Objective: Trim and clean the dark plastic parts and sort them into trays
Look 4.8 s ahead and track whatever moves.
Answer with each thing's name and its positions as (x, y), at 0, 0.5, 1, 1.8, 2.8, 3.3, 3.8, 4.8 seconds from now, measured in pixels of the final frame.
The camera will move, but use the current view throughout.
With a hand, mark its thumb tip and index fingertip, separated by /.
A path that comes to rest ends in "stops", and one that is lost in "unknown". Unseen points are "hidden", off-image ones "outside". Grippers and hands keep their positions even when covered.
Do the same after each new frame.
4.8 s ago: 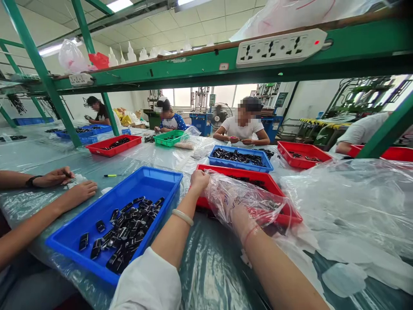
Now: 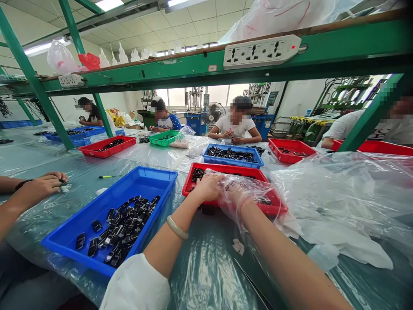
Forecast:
small clear plastic bag: (247, 195) (241, 193) (246, 196) (226, 173) (201, 149) (191, 139) stops
left hand: (221, 192)/(225, 177) (223, 184)/(221, 178) (226, 183)/(224, 178) (214, 163)/(211, 161) unknown

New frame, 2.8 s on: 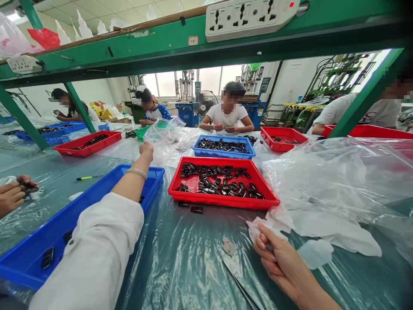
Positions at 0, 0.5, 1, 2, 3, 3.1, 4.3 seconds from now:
small clear plastic bag: (188, 141) (177, 131) stops
black plastic part: (197, 209) (197, 209) (197, 209) hidden (230, 261) (230, 262) (248, 291)
translucent squeeze bottle: (315, 253) (315, 253) (315, 253) (315, 253) (315, 253) (315, 253) (295, 272)
right hand: (255, 219)/(263, 241) (251, 220)/(256, 243) (247, 228)/(244, 237) (260, 255)/(240, 243) (269, 261)/(251, 260) (268, 263)/(257, 259) (300, 273)/(283, 249)

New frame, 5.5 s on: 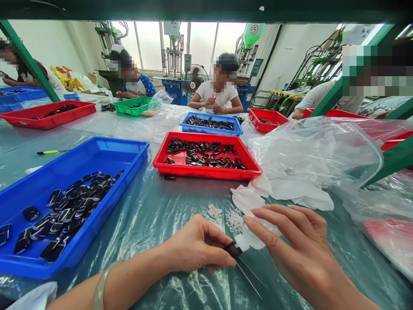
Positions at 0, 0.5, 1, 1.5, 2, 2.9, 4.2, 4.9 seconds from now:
black plastic part: (233, 251) (235, 252) (234, 253) (234, 254) (233, 252) (234, 256) (238, 263) (236, 260)
translucent squeeze bottle: (259, 233) (262, 237) (259, 236) (262, 241) (260, 240) (290, 233) (268, 252) (302, 225)
left hand: (241, 268)/(242, 259) (242, 270)/(244, 261) (242, 269)/(242, 263) (242, 269)/(242, 261) (242, 270)/(243, 262) (239, 270)/(243, 258) (244, 281)/(246, 269) (243, 280)/(245, 270)
right hand: (268, 229)/(245, 224) (272, 233)/(249, 227) (273, 235)/(247, 226) (279, 240)/(249, 230) (277, 236)/(248, 230) (290, 236)/(282, 217) (287, 253)/(256, 240) (291, 228)/(293, 215)

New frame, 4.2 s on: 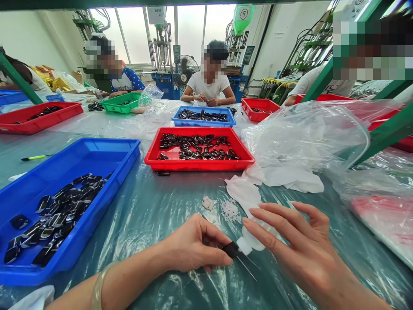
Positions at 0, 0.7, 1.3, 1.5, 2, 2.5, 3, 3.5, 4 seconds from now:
black plastic part: (230, 250) (229, 248) (219, 233) (215, 233) (213, 233) stops
translucent squeeze bottle: (258, 237) (292, 209) (300, 207) stops
left hand: (236, 266)/(239, 255) (235, 266)/(238, 256) (222, 244)/(223, 240) (218, 243)/(221, 238) (213, 242)/(217, 239) stops
right hand: (275, 236)/(247, 227) (282, 212)/(283, 200) (309, 210)/(331, 190) (246, 213)/(239, 214) (213, 206)/(211, 211) (225, 216)/(219, 221) (221, 230)/(207, 227) (220, 234)/(205, 228) (220, 237)/(204, 231)

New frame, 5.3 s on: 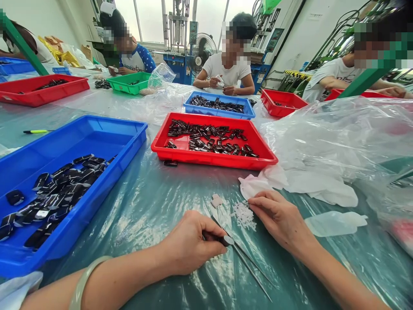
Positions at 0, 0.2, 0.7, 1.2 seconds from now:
right hand: (252, 203)/(247, 206) (252, 203)/(249, 207) (256, 203)/(255, 208) (237, 244)/(230, 247)

